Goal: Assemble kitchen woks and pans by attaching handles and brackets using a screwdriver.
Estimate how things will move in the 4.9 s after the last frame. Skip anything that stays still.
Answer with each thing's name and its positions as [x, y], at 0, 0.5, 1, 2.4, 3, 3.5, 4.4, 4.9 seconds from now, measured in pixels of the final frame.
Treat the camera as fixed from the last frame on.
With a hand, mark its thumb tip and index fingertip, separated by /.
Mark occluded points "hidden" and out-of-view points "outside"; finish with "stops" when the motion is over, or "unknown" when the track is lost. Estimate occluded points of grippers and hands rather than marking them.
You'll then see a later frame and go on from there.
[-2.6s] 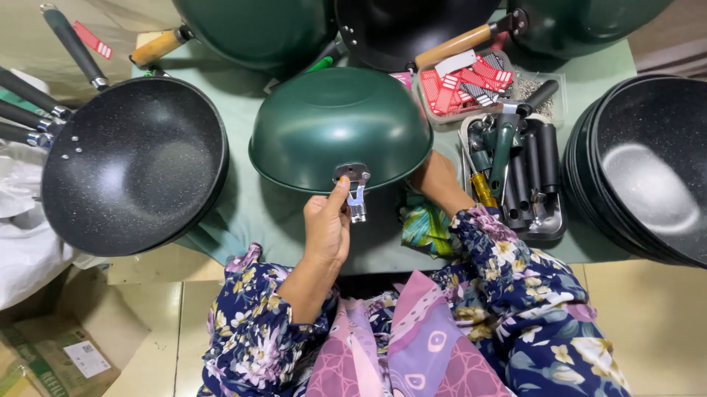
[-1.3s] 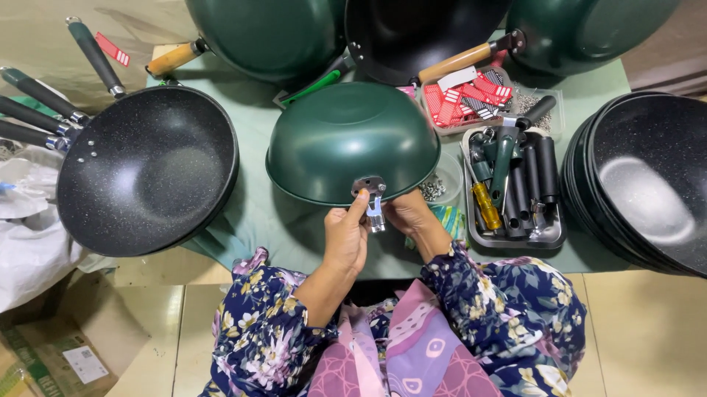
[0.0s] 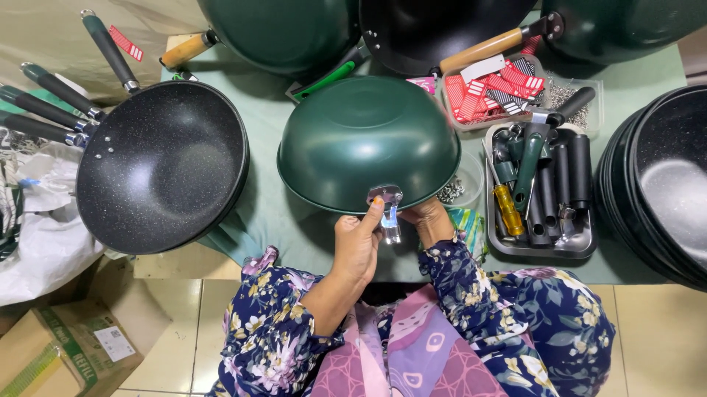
metal handle bracket: [388, 211] [389, 210] [370, 194] [380, 195] [390, 196] [394, 204] stops
left hand: [384, 199]/[382, 193] [384, 201]/[383, 197] [364, 181]/[363, 198] [373, 183]/[369, 197] [383, 188]/[384, 191] [389, 192]/[391, 194] stops
right hand: [387, 183]/[386, 177] [392, 185]/[391, 181] [439, 188]/[436, 186] [439, 162]/[445, 161] [451, 142]/[453, 138] [398, 177]/[396, 179] [401, 179]/[394, 185] [395, 183]/[392, 187]

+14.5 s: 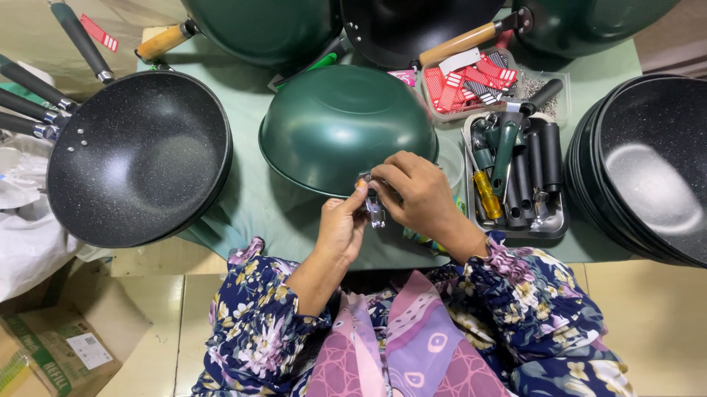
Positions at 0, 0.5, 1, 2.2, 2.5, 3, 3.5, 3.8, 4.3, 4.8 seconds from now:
left hand: [366, 187]/[369, 191] [366, 185]/[370, 191] [365, 187]/[368, 194] [364, 184]/[368, 198] [363, 184]/[368, 197] [363, 184]/[365, 199] [360, 182]/[360, 199] [357, 183]/[353, 202] [349, 181]/[344, 200] [352, 183]/[350, 194]
right hand: [374, 178]/[374, 175] [378, 178]/[377, 178] [378, 178]/[378, 179] [393, 179]/[401, 182] [413, 178]/[418, 180] [433, 171]/[434, 171] [441, 172]/[441, 171] [436, 167]/[442, 165] [425, 173]/[435, 167] [420, 171]/[427, 165]

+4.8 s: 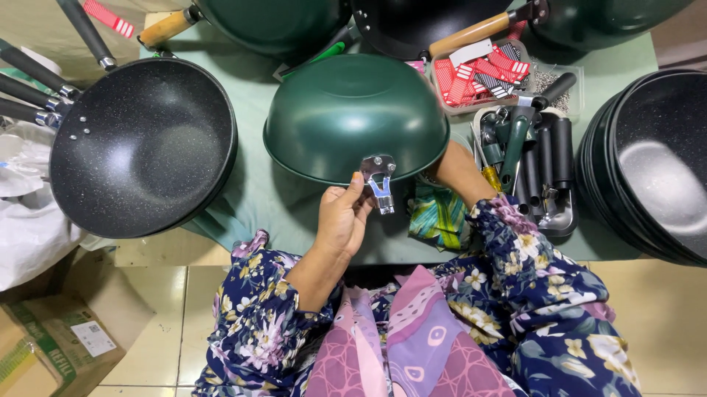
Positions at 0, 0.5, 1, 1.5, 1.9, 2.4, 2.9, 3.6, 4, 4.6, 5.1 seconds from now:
metal handle bracket: [380, 181] [376, 175] [381, 177] [378, 173] [378, 173] [380, 173] [379, 171] [375, 167] [379, 174] stops
left hand: [359, 172]/[357, 184] [359, 171]/[359, 173] [364, 170]/[363, 170] [360, 168]/[360, 167] [361, 170]/[361, 168] [364, 169]/[363, 169] [363, 165]/[359, 166] [358, 160]/[348, 162] [363, 165]/[353, 164] stops
right hand: [427, 162]/[434, 155] [410, 171]/[417, 164] [400, 175]/[407, 167] [394, 173]/[399, 165] [396, 171]/[401, 163] [407, 190]/[409, 182] [403, 168]/[405, 161] [457, 161]/[451, 156] [442, 157]/[445, 156] [428, 157]/[441, 155] [467, 164]/[467, 161]

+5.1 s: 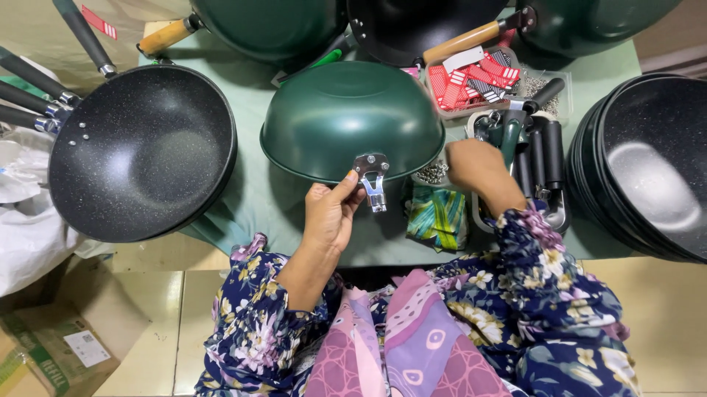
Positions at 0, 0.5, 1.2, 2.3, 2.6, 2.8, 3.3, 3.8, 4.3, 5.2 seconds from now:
metal handle bracket: [372, 180] [382, 188] [387, 203] [386, 204] [386, 205] stops
left hand: [357, 171]/[348, 170] [366, 177]/[361, 176] [369, 180]/[367, 178] [370, 179]/[368, 176] [369, 178]/[366, 175] [368, 180]/[366, 178] [368, 179]/[366, 178] [367, 182]/[367, 182] stops
right hand: [454, 170]/[455, 167] [383, 171]/[379, 164] [371, 181]/[374, 180] [373, 178]/[382, 180] [369, 179]/[379, 181] [370, 181]/[379, 181] [370, 178]/[380, 179] [370, 179]/[381, 180] [370, 180]/[378, 180] [370, 184]/[372, 182]

